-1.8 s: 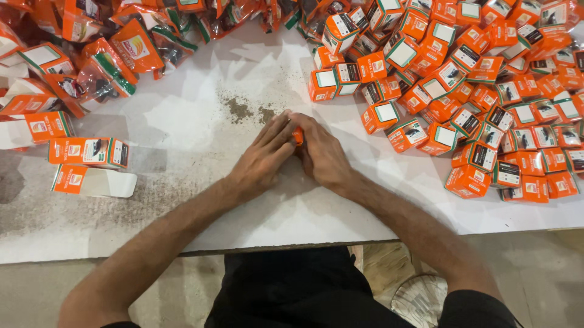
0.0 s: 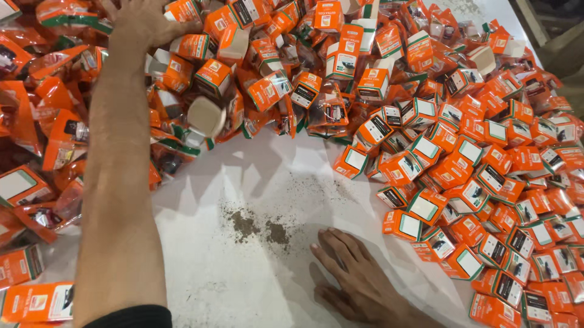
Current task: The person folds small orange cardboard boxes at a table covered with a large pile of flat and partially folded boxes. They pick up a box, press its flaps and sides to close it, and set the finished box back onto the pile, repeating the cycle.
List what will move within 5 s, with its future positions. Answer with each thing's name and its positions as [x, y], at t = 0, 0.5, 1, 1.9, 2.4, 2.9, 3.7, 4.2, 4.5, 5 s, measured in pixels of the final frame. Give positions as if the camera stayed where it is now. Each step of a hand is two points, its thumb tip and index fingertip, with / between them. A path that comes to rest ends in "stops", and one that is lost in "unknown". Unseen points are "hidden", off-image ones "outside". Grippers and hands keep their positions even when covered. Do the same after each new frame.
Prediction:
small orange cardboard box: hidden hidden hidden hidden [320, 206] [295, 223] [300, 227] [284, 215] [283, 213] [292, 223]
orange plastic pouch: hidden hidden hidden [272, 167] [272, 167] [260, 148] [293, 230] [288, 217] hidden hidden
right hand: [318, 290]/[314, 246] [311, 275]/[308, 236] [316, 285]/[313, 246] [312, 256]/[314, 219] [303, 237]/[318, 191] [292, 247]/[299, 207] [293, 241]/[292, 207] [292, 241]/[300, 201] [296, 235]/[290, 213] [299, 236]/[302, 209]

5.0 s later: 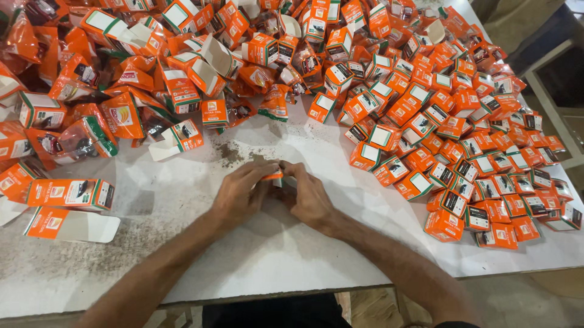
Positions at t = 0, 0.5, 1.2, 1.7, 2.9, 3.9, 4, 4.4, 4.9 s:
small orange cardboard box: hidden hidden hidden hidden [289, 175] [275, 169] [274, 168] [272, 171] [278, 172]
small orange cardboard box: hidden hidden hidden [230, 98] [176, 138] stops
left hand: [267, 184]/[273, 165] [266, 193]/[272, 182] [239, 138]/[247, 122] [236, 123]/[232, 115] [274, 184]/[282, 176] [277, 165]/[269, 161] [269, 169]/[271, 164] [274, 165]/[276, 159] [272, 182]/[274, 171]
right hand: [284, 196]/[285, 169] [282, 194]/[280, 174] [275, 180]/[294, 137] [275, 178]/[292, 138] [278, 187]/[275, 163] [284, 187]/[282, 156] [283, 187]/[277, 160] [282, 189]/[282, 168] [284, 190]/[286, 165]

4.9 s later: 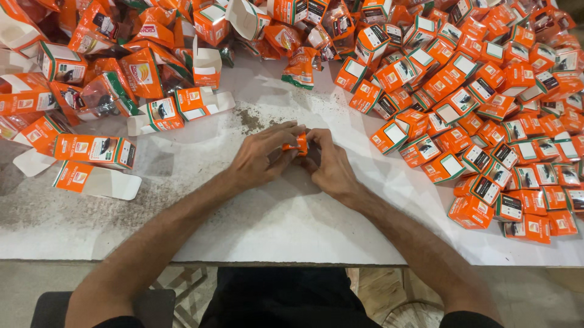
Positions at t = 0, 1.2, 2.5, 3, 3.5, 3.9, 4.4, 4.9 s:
small orange cardboard box: [195, 102] [309, 129] [301, 146] [296, 141] [289, 145] [290, 142] [299, 143] [302, 149]
orange plastic pouch: [301, 68] [310, 74] [289, 139] [287, 138] hidden hidden hidden hidden
left hand: [293, 153]/[296, 142] [303, 87]/[322, 40] [293, 147]/[293, 135] [291, 135]/[284, 124] [287, 132]/[289, 131] [286, 129]/[288, 128] [291, 155]/[295, 139] [284, 165]/[293, 156]
right hand: [305, 163]/[308, 136] [306, 146]/[314, 123] [296, 165]/[305, 125] [298, 159]/[309, 124] [301, 161]/[298, 135] [301, 159]/[299, 138] [304, 160]/[312, 136] [305, 162]/[300, 150]

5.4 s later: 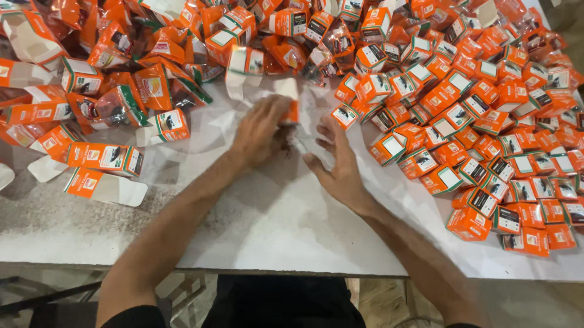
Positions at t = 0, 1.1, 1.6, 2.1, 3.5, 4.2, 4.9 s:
small orange cardboard box: [287, 108] [321, 157] [315, 158] [296, 152] [306, 154] [388, 73] [386, 66]
small orange cardboard box: [245, 64] [245, 64] [245, 64] [245, 64] [245, 64] [221, 85] [232, 168]
left hand: [289, 130]/[292, 101] [292, 159]/[299, 147] [299, 151]/[298, 136] [292, 150]/[290, 144] [291, 173]/[300, 159] [235, 96]/[210, 72] [274, 79]/[276, 51]
right hand: [312, 150]/[333, 114] [301, 170]/[308, 146] [301, 170]/[306, 143] [305, 171]/[300, 143] [310, 169]/[310, 140] [326, 139]/[370, 109] [286, 180]/[292, 138]

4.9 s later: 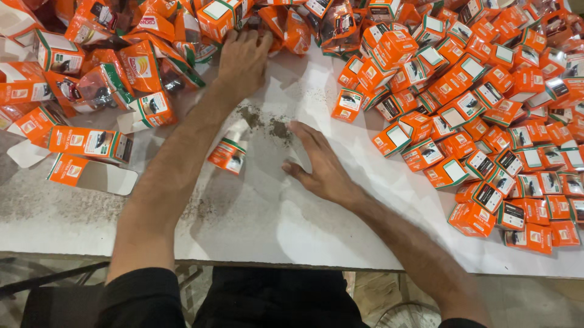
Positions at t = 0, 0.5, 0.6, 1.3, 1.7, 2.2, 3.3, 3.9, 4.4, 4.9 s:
small orange cardboard box: [228, 154] [208, 175] [211, 181] [278, 133] [273, 138] [295, 142] [276, 131] [288, 136] [289, 136] [321, 91]
orange plastic pouch: [265, 41] [232, 62] [224, 59] [236, 99] [244, 100] [288, 142] [274, 130] hidden hidden hidden
left hand: [273, 59]/[276, 28] [251, 58]/[227, 53] [243, 58]/[221, 52] [248, 108]/[231, 95] [245, 101]/[229, 93] [273, 147]/[286, 123] [268, 125]/[277, 123] [281, 148]/[286, 133] [278, 149]/[282, 139] [273, 142]/[277, 117]
right hand: [285, 167]/[292, 124] [208, 191]/[224, 148] [216, 191]/[224, 159] [272, 146]/[289, 109] [269, 155]/[275, 124] [281, 152]/[289, 126] [287, 155]/[281, 122] [290, 151]/[303, 124] [290, 152]/[299, 121] [313, 109]/[335, 74]

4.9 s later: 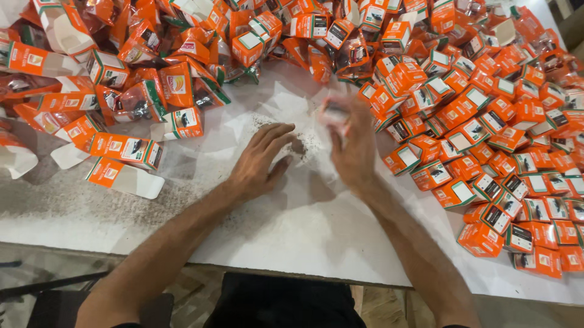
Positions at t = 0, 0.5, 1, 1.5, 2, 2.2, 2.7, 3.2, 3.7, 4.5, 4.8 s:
small orange cardboard box: hidden hidden [308, 144] [303, 141] [311, 160] [310, 156] [301, 155] [290, 156] [295, 159] [294, 159] [291, 154]
orange plastic pouch: hidden hidden hidden hidden [302, 149] [298, 136] [293, 145] [289, 145] hidden hidden hidden
left hand: [288, 159]/[294, 136] [269, 59]/[256, 22] [292, 109]/[300, 56] [278, 93]/[278, 75] [303, 153]/[300, 139] [298, 157]/[302, 136] [296, 145]/[284, 134] [285, 144]/[283, 145] [288, 157]/[296, 146] [285, 172]/[295, 160] [277, 174]/[292, 162]
right hand: [327, 130]/[349, 99] [297, 164]/[303, 134] [327, 134]/[319, 120] [303, 160]/[318, 128] [305, 169]/[302, 150] [302, 168]/[302, 146] [300, 170]/[303, 143] [298, 172]/[298, 147] [297, 173]/[305, 152] [298, 175]/[301, 161] [300, 174]/[299, 164]

